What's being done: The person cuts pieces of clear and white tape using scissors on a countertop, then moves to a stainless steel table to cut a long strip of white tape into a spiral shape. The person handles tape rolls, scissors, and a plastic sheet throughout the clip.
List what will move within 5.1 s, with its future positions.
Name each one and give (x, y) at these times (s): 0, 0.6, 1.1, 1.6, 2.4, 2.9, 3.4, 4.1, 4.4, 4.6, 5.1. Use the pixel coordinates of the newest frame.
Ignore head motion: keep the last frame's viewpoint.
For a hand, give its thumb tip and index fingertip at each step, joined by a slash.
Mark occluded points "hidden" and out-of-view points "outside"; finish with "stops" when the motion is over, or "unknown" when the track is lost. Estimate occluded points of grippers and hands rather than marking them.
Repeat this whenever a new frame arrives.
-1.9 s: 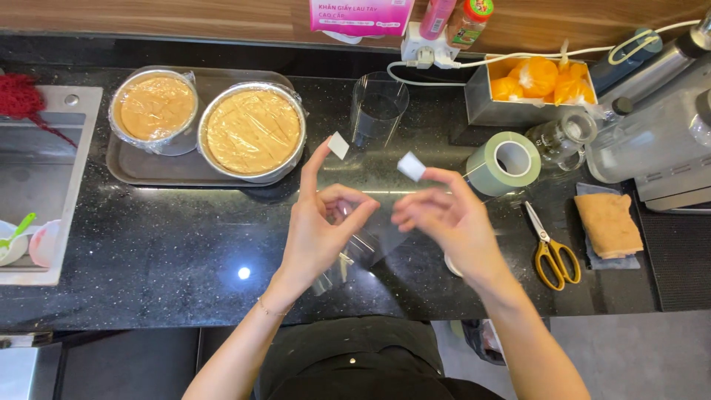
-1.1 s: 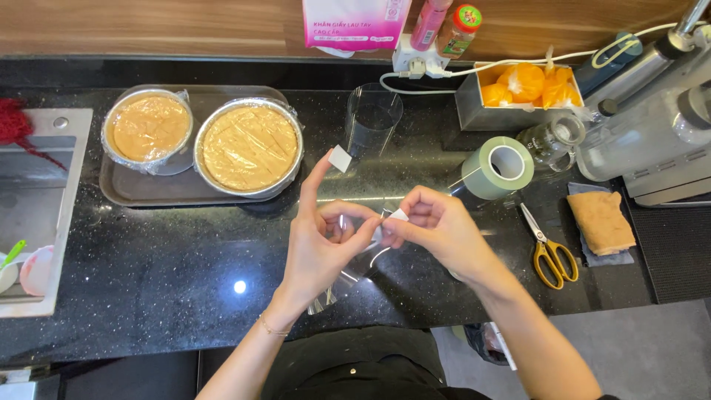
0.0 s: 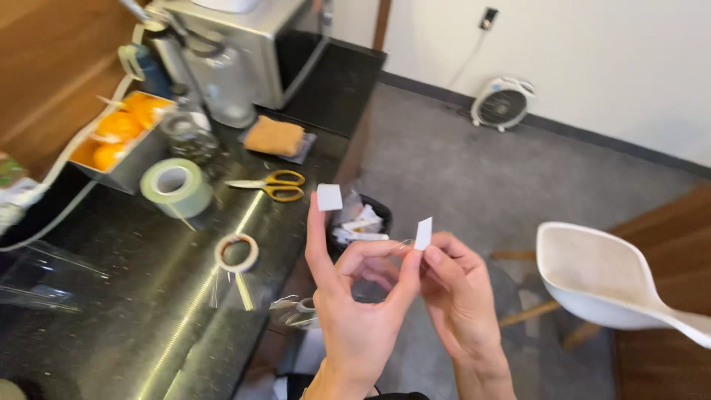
clear plastic strip: (306, 311) (523, 346) (506, 380) (465, 364) (351, 317) (223, 180) (225, 223) (193, 208) stops
clear plastic strip: (50, 278) (50, 278) (50, 278) (50, 278) (50, 278) (50, 278) (50, 278) (149, 263) (183, 338) (210, 385) (372, 340)
small white tape piece: (423, 233) (549, 298) (514, 330) (487, 326) (339, 179) (293, 132) hidden hidden hidden hidden hidden
small white tape piece: (329, 197) (530, 283) (514, 272) (446, 265) (291, 299) hidden hidden (60, 246) (104, 295) (153, 320) (456, 273)
left hand: (412, 257)/(310, 198) (547, 325)/(548, 297) (510, 357)/(517, 271) (480, 345)/(429, 256) (328, 371)/(284, 294) (122, 262)/(115, 207) (123, 238)/(120, 187) (110, 281)/(33, 250) (141, 352)/(89, 292) (184, 390)/(136, 318) (364, 371)/(318, 313)
right hand: (432, 250)/(416, 251) (538, 318)/(534, 308) (509, 346)/(510, 336) (488, 345)/(483, 339) unknown

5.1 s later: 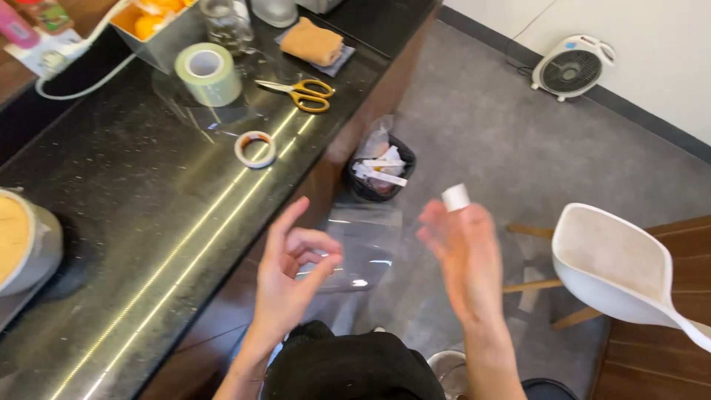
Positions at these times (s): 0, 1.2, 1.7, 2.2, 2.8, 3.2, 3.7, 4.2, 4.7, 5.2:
clear plastic strip: (358, 250) (444, 301) (434, 331) (438, 324) (430, 312) (338, 283) (211, 245) (149, 216) (184, 196) (214, 155)
small white tape piece: (454, 198) (519, 274) (480, 311) (472, 311) (459, 293) (341, 230) (208, 183) (174, 167) (207, 161) (285, 190)
left hand: (342, 265)/(309, 204) (443, 296)/(449, 284) (451, 305)/(452, 299) (455, 298)/(451, 292) (447, 304)/(435, 283) (329, 250)/(289, 221) (192, 201)/(126, 176) (149, 201)/(128, 176) (190, 191)/(181, 167) (254, 205)/(262, 193)
right hand: (461, 218)/(446, 207) (533, 273)/(513, 267) (494, 309)/(488, 305) (485, 312)/(478, 307) (454, 301)/(458, 283) (348, 246)/(343, 241) (231, 198)/(224, 197) (198, 194)/(200, 183) (228, 181)/(225, 169) (307, 211)/(303, 200)

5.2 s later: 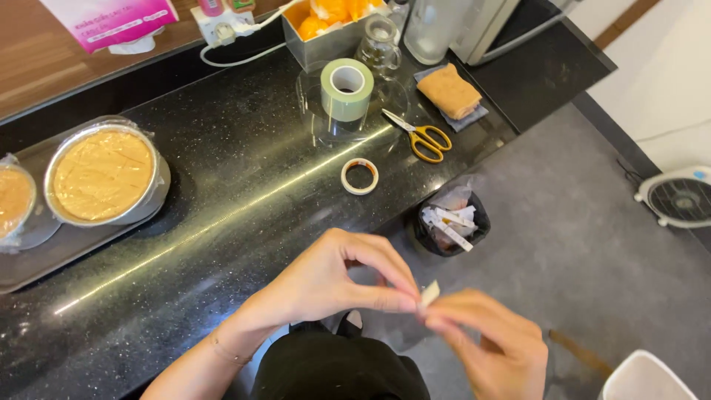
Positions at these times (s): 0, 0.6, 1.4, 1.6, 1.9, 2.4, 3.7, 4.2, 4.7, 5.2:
wide roll of clear film: (347, 89) (347, 89) (347, 89) (347, 89) (347, 89) (347, 89) (376, 115) outside outside hidden
narrow white tape roll: (359, 176) (359, 176) (359, 176) (359, 176) (359, 176) (359, 176) (329, 173) outside outside hidden
clear plastic strip: (345, 124) (345, 124) (345, 124) (358, 125) (363, 127) (284, 114) (283, 76) hidden hidden hidden
clear plastic strip: (381, 236) (406, 193) (224, 134) (224, 134) (224, 134) (224, 134) (224, 134) hidden hidden hidden
left hand: (402, 308)/(412, 294) (282, 214)/(291, 211) (257, 90)/(264, 79) (326, 84)/(321, 66) (304, 101)/(282, 82) (225, 88)/(220, 90) (315, 189)/(306, 190) outside outside unknown
right hand: (435, 317)/(437, 304) (588, 137)/(576, 173) (405, 114)/(417, 112) (408, 116)/(425, 111) (431, 113)/(437, 94) (319, 83)/(314, 76) (392, 115)/(383, 98) outside outside unknown

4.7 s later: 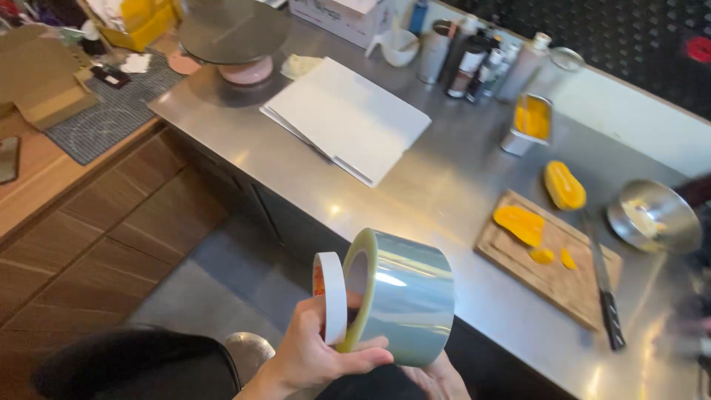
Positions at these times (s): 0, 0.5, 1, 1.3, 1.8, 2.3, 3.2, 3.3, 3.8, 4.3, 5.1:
wide roll of clear film: (398, 298) (195, 63) outside outside outside outside outside stops
narrow white tape roll: (329, 298) (142, 31) outside outside outside outside outside outside hidden hidden hidden
left hand: (382, 353)/(371, 311) (193, 75)/(189, 66) outside outside outside outside outside outside (224, 26)/(234, 23) (319, 267)/(327, 275) outside
right hand: (400, 314)/(387, 299) (241, 71)/(210, 92) (219, 31)/(219, 37) (229, 58)/(233, 63) (214, 64)/(221, 68) (217, 53)/(225, 59) (218, 30)/(226, 35) (226, 46)/(234, 53) (279, 85)/(291, 91) outside outside

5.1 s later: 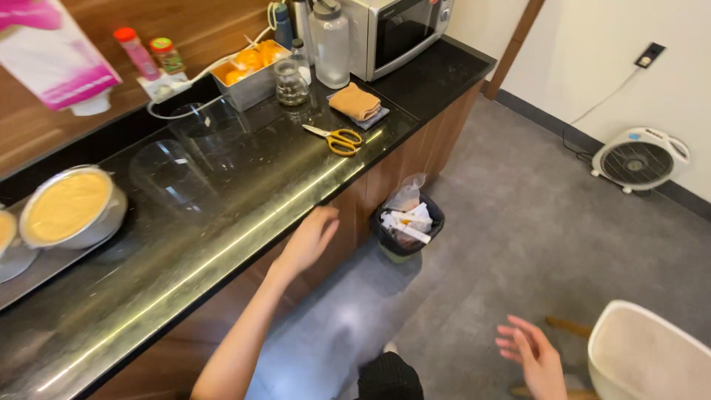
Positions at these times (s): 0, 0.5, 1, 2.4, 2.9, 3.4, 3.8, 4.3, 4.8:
yellow-handled scissors: (337, 139) (331, 152) (264, 260) hidden outside hidden hidden hidden hidden
left hand: (336, 225)/(336, 215) (349, 165)/(348, 167) (286, 288)/(285, 273) outside unknown
right hand: (519, 333)/(511, 320) (456, 229)/(448, 224) (307, 265)/(298, 271) outside outside unknown

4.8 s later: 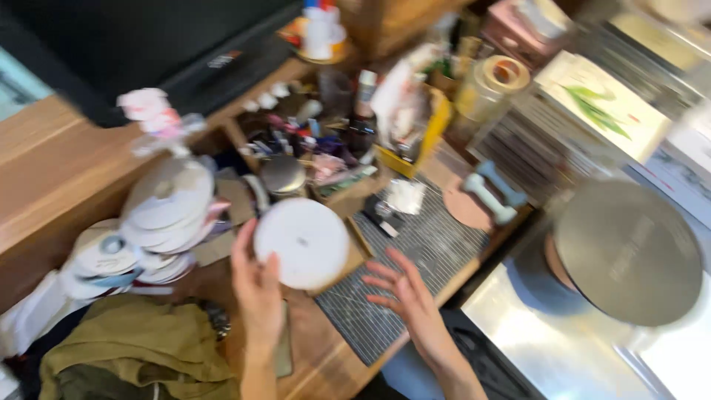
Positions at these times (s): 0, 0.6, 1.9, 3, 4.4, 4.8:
white ribbon spool: (301, 243) outside outside outside outside outside
left hand: (270, 252)/(251, 225) outside outside outside outside outside
right hand: (392, 282)/(383, 257) outside outside outside outside outside

